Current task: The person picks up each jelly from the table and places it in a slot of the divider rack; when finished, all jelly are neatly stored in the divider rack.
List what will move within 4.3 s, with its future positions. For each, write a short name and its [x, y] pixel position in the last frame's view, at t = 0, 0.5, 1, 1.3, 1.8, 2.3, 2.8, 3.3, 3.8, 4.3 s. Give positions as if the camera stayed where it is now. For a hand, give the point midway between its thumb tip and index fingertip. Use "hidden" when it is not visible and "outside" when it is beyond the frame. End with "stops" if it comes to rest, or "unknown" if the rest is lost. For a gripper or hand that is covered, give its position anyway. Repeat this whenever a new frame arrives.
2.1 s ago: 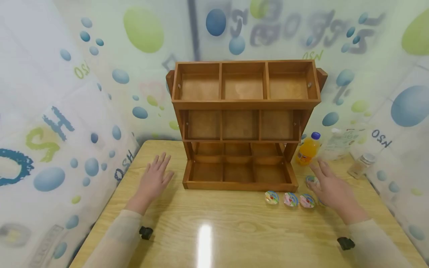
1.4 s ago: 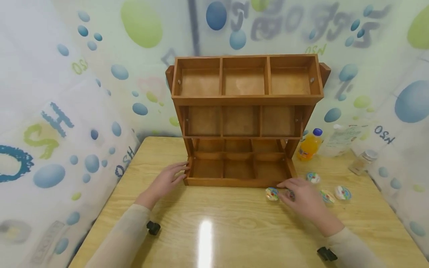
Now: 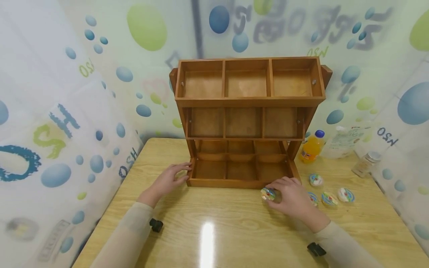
yellow jelly cup: [268, 194] [252, 183] [234, 173] [223, 169] [211, 164] [205, 164] stops
right hand: [263, 195] [247, 184] [230, 174] [218, 170] [205, 166] [199, 165] [200, 166] [208, 165] [232, 170] [257, 177]

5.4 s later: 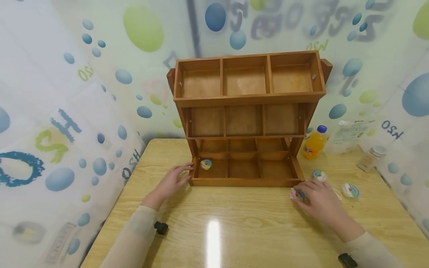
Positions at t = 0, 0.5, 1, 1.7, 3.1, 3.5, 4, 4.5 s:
pink jelly cup: [297, 194] [297, 195] [286, 186] [256, 175] [220, 168] stops
right hand: [290, 195] [289, 196] [278, 187] [250, 176] [212, 171] [212, 172] [224, 167] [251, 171]

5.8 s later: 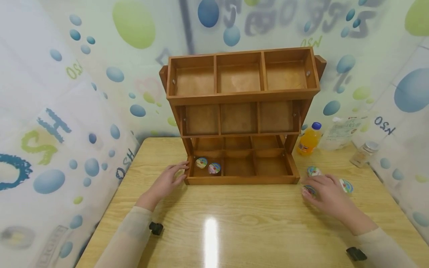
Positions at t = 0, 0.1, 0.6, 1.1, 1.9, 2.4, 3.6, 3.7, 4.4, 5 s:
pink jelly cup: [309, 191] [309, 192] [307, 193] [295, 186] [257, 167] [240, 162] [231, 162] stops
right hand: [299, 190] [300, 191] [301, 194] [288, 188] [251, 168] [233, 165] [231, 165] [234, 165] [267, 169] [296, 180]

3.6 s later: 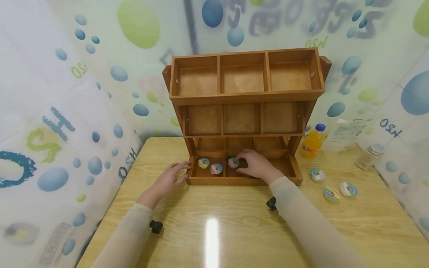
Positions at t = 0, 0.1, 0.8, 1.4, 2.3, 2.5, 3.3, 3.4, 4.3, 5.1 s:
yellow jelly cup: [332, 194] [332, 194] [332, 194] [332, 194] [331, 194] [331, 194] [308, 180] [299, 177] [257, 164] [247, 168]
right hand: [233, 166] [236, 166] [270, 170] [298, 182] [325, 196] [325, 195] [302, 181] [293, 179] [251, 167] [241, 170]

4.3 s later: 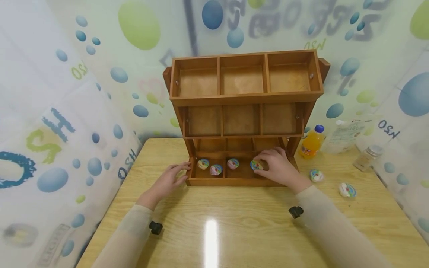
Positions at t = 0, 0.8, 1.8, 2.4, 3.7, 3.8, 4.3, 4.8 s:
yellow jelly cup: [257, 165] [246, 169] stops
white jelly cup: [316, 176] [316, 176] [316, 176] [316, 176] [315, 174] [314, 172] [299, 167] [280, 165]
right hand: [251, 167] [241, 171] [267, 168] [294, 169] [309, 173] [308, 172] [293, 167] [273, 166]

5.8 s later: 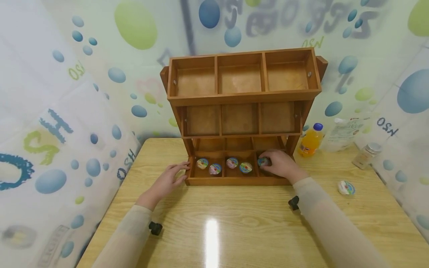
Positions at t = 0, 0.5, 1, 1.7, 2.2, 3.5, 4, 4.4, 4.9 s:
white jelly cup: [346, 188] [346, 188] [346, 188] [346, 188] [346, 188] [332, 181] [306, 170] [289, 166] [281, 167]
right hand: [257, 163] [266, 163] [288, 169] [324, 184] [340, 191] [324, 182] [300, 171] [282, 167] [276, 168]

